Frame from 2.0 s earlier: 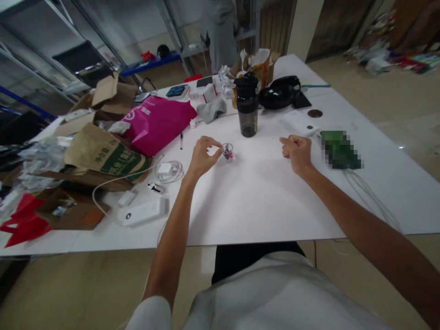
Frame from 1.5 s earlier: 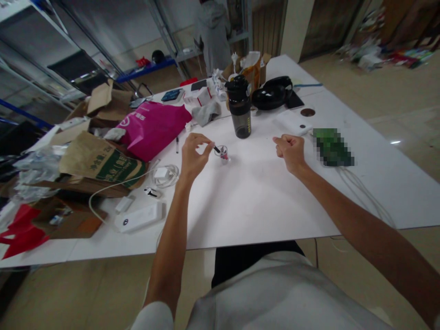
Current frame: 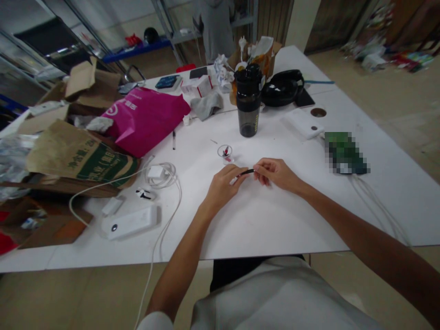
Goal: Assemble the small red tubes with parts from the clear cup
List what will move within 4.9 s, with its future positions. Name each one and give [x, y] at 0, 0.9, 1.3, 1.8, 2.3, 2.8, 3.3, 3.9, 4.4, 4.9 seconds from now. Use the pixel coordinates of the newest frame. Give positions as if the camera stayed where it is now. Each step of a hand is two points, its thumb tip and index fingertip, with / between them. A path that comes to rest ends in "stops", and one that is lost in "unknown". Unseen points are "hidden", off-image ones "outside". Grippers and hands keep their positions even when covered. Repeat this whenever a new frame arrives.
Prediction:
clear pen barrel with black grip: [242, 174] [244, 170] [244, 171] [235, 158] [234, 166] [216, 175] stops
small silver pen tip: [254, 170] [255, 166] [255, 167] [266, 151] [268, 149] [272, 158] [271, 161] stops
left hand: [249, 176]/[250, 171] [248, 173]/[248, 169] [249, 173]/[248, 170] [235, 159]/[238, 162] [239, 171]/[233, 174] [218, 178]/[213, 182] [216, 177]/[211, 182] [201, 158]/[202, 171] [199, 157]/[203, 167] [199, 156]/[202, 166]
right hand: [251, 169]/[255, 175] [254, 171]/[257, 167] [253, 171]/[255, 168] [268, 153]/[271, 148] [268, 151]/[269, 149] [274, 159]/[270, 161] [273, 163]/[270, 164] [281, 145]/[281, 147] [260, 149]/[259, 151] [221, 158]/[220, 158]

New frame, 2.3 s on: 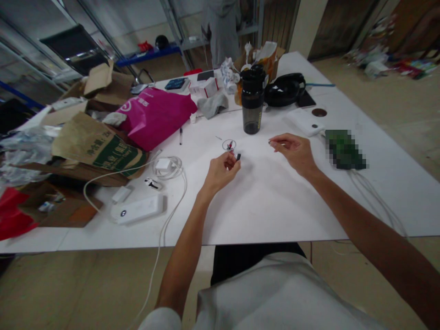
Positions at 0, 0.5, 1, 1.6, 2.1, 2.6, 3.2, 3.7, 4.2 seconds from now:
clear pen barrel with black grip: [237, 159] [220, 168] stops
clear pen barrel with red grip: hidden hidden hidden hidden hidden [226, 147] [227, 131] [260, 152] [248, 166]
small silver pen tip: [269, 142] [273, 153] [272, 156] stops
left hand: [241, 163]/[236, 165] [221, 171]/[217, 174] [219, 170]/[214, 175] [206, 150]/[207, 163] [205, 148]/[208, 159] [204, 147]/[207, 158] [205, 147]/[206, 157] [243, 164]/[238, 158] [252, 168]/[252, 165]
right hand: [269, 143]/[270, 142] [275, 153]/[271, 155] [274, 157]/[271, 158] [281, 139]/[282, 141] [262, 140]/[261, 144] [225, 151]/[224, 151] [224, 126]/[230, 127] [264, 143]/[266, 148] [259, 156]/[260, 163]

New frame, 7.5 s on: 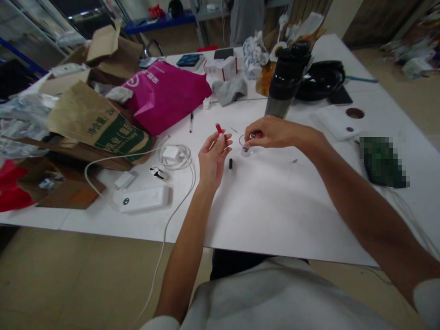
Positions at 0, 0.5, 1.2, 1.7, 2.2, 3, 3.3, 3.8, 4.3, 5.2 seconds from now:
clear pen barrel with red grip: [220, 131] [230, 133] [229, 133] [230, 133] [228, 134] [217, 137] [208, 136] [208, 149] [208, 162] [208, 160]
left hand: [223, 134]/[224, 133] [234, 136]/[232, 130] [234, 137]/[233, 132] [234, 137]/[233, 132] [232, 137]/[231, 134] [224, 135]/[216, 139] [217, 134]/[207, 126] [211, 152]/[213, 150] [220, 167]/[216, 167] [221, 162]/[214, 165]
right hand: [243, 148]/[248, 146] [246, 149]/[251, 145] [244, 138]/[244, 141] [246, 137]/[245, 140] [244, 138]/[245, 140] [243, 140]/[244, 140] [243, 141]/[244, 141] [244, 132]/[244, 133] [245, 132]/[247, 133] [273, 169]/[274, 171]

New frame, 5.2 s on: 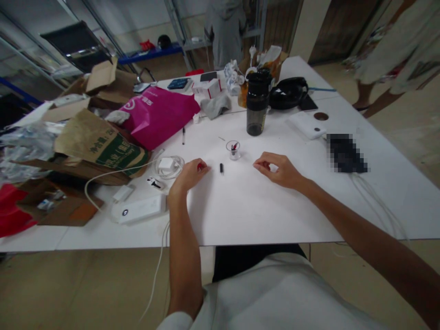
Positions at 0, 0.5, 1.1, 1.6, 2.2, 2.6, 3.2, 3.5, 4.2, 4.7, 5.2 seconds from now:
clear pen barrel with red grip: [201, 167] [240, 168] [241, 171] [236, 163] [231, 163] [229, 166] [225, 166] stops
small silver pen tip: [209, 168] [253, 166] [253, 165] [272, 146] [284, 147] [285, 159] [284, 156] [285, 153] [283, 158] [281, 159] [280, 158]
left hand: [213, 167]/[206, 171] [256, 166]/[251, 168] [257, 166]/[255, 164] [238, 153]/[245, 145] [237, 154]/[234, 151] [237, 162]/[235, 164] [230, 163]/[228, 162] [230, 180]/[226, 161] [230, 176]/[226, 166] stops
right hand: [254, 166]/[257, 169] [253, 167]/[255, 167] [252, 171]/[255, 164] [270, 149]/[275, 145] [282, 151]/[287, 146] [283, 164]/[286, 159] [283, 157]/[290, 150] [285, 153]/[289, 149] [283, 158]/[284, 160] [282, 161]/[281, 160] [281, 160]/[280, 159]

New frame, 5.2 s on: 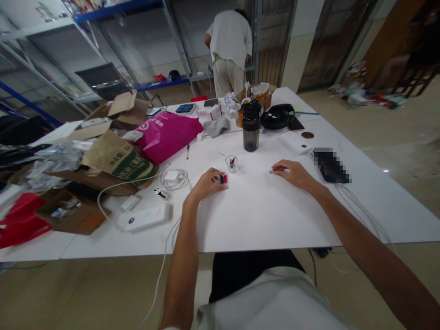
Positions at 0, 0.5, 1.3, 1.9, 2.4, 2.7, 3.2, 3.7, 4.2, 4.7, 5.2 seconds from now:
clear pen barrel with red grip: [232, 161] [232, 161] [232, 161] [232, 161] [233, 160] [232, 158] [232, 154] [229, 144] [224, 162] [245, 177] [247, 177]
left hand: [228, 187]/[226, 176] [229, 188]/[226, 175] [225, 176]/[220, 167] [198, 156]/[202, 160] [201, 157]/[206, 161] [203, 157]/[208, 161] [205, 157]/[209, 164] [209, 159]/[210, 160] [228, 166]/[227, 163] [246, 181]/[248, 175] [248, 182]/[250, 175]
right hand: [274, 172]/[273, 171] [271, 172]/[272, 171] [248, 144]/[246, 142] [232, 158]/[234, 158] [231, 160]/[234, 160] [234, 154]/[233, 158] [230, 148]/[231, 151] [229, 139]/[231, 143] [227, 155]/[228, 155] [251, 173]/[257, 183] [254, 174]/[257, 181]

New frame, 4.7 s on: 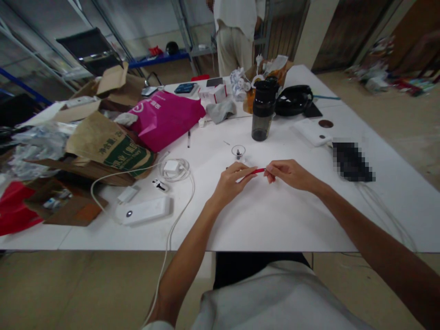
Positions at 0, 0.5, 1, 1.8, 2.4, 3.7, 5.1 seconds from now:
clear pen barrel with red grip: [256, 172] [259, 172] [259, 172] [259, 170] [257, 172] [233, 152] [234, 171]
small silver pen tip: [266, 170] [268, 170] [268, 171] [268, 168] [266, 170] [297, 146] [289, 163]
left hand: [256, 176]/[259, 169] [258, 177]/[260, 169] [256, 176]/[258, 171] [258, 175]/[260, 170] [258, 176]/[261, 171] [243, 163]/[232, 146] [236, 179]/[235, 167]
right hand: [265, 169]/[268, 180] [268, 169]/[268, 177] [267, 172]/[266, 175] [267, 170]/[267, 174] [267, 171]/[265, 172] [293, 144]/[296, 144] [291, 165]/[289, 164]

